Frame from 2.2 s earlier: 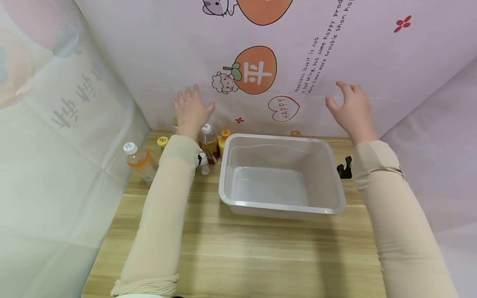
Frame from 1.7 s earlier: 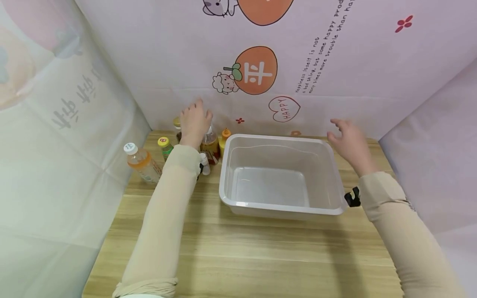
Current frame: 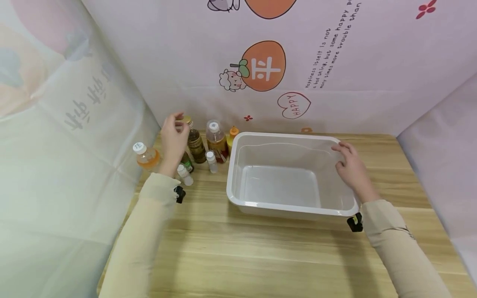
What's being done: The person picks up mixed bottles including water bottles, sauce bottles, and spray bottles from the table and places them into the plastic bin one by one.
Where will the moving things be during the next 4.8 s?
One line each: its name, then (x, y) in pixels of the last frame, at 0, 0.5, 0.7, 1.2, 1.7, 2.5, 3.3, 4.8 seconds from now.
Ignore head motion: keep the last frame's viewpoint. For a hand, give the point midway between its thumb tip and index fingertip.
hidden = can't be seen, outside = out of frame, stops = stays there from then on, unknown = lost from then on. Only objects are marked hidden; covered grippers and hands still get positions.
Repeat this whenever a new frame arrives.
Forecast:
orange drink bottle with white cap: (151, 161) (151, 161) (151, 161) (151, 161) (158, 167) (154, 162) (162, 138) (237, 122)
left hand: (189, 118) (156, 126) (150, 131) (148, 142) (146, 146) (137, 139) (149, 111) (234, 87)

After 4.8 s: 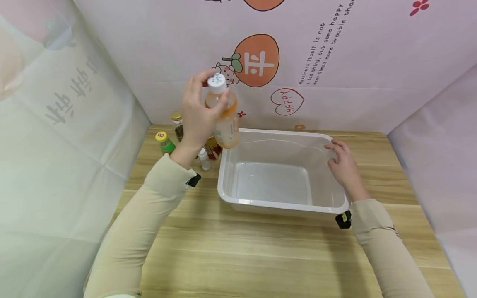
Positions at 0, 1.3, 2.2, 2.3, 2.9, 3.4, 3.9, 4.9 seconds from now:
orange drink bottle with white cap: (226, 117) (244, 144) (241, 153) stops
left hand: (226, 81) (252, 115) (246, 128) (247, 129) (247, 133) (248, 133) (246, 132) (218, 125)

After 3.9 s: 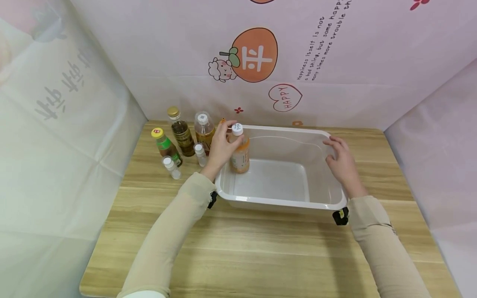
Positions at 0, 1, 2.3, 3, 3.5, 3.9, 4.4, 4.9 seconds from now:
small clear shaker bottle with white cap: (201, 155) (201, 155) (201, 155) (202, 156) (203, 155) (202, 156) (201, 155) (199, 144)
left hand: (244, 129) (215, 121) (200, 144) (203, 146) (203, 147) (203, 148) (201, 145) (200, 131)

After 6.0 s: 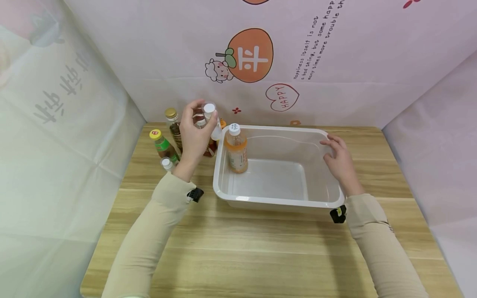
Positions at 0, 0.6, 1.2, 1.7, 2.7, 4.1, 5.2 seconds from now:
small clear shaker bottle with white cap: (214, 123) (234, 125) (255, 138) (263, 136) (269, 141) (266, 155) (263, 158)
left hand: (214, 107) (236, 108) (264, 122) (275, 120) (281, 131) (275, 146) (282, 138)

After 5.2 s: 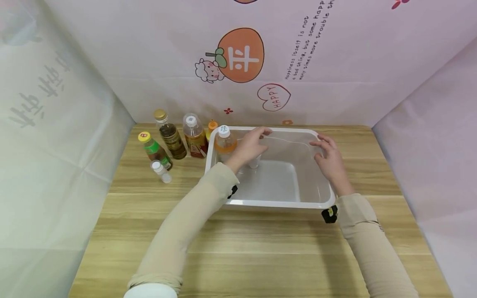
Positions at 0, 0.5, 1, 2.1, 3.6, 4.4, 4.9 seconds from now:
small clear shaker bottle with white cap: (161, 172) (161, 172) (161, 172) (161, 172) (163, 172) (163, 172) (171, 167)
left hand: (275, 139) (272, 127) (246, 125) (161, 138) (165, 162) (162, 163) (170, 156)

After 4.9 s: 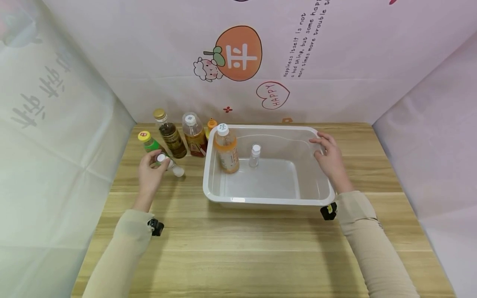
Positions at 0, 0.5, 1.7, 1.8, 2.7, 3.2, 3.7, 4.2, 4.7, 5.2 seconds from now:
small clear shaker bottle with white cap: (171, 166) (178, 155) (198, 124) (202, 124) (236, 131) (247, 132) (256, 139) (256, 143) stops
left hand: (169, 155) (176, 143) (198, 107) (203, 105) (245, 113) (258, 117) (265, 124) (266, 131) stops

